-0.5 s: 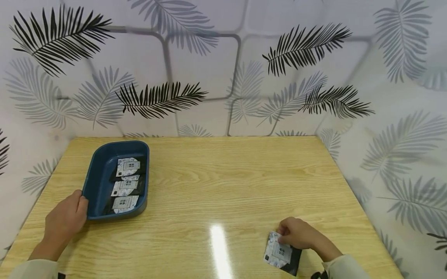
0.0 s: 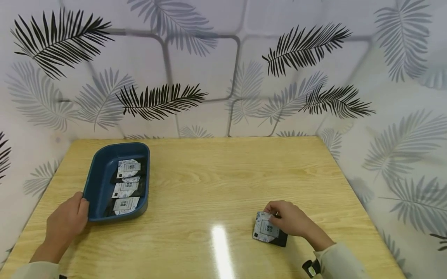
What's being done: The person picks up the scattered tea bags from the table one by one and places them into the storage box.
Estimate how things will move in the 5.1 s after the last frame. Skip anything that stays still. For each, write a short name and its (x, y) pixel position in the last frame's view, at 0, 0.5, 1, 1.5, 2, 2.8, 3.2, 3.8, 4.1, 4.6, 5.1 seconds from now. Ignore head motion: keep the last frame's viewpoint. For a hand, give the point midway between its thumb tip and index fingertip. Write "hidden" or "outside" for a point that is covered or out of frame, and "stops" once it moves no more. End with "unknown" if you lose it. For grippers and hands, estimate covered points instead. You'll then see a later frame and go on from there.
black and white tea bag packet: (270, 229) (265, 219) (256, 213) (245, 208) (224, 204) (201, 194) (194, 194) (183, 191) (174, 190) (161, 180) (143, 177)
right hand: (265, 212) (261, 203) (251, 198) (241, 194) (222, 190) (200, 182) (195, 183) (184, 181) (177, 178) (166, 170) (151, 166)

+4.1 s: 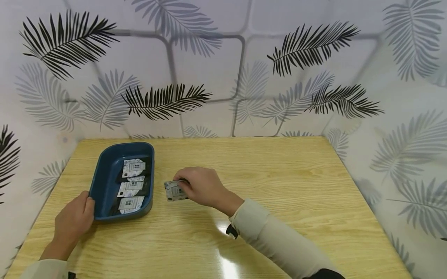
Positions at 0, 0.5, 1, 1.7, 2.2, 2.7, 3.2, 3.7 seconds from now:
black and white tea bag packet: (179, 190) (166, 180) (147, 177) (127, 187) (120, 190) (122, 199) (123, 205) (124, 204)
right hand: (181, 178) (170, 170) (155, 166) (136, 173) (131, 179) (132, 185) (132, 194) (137, 189)

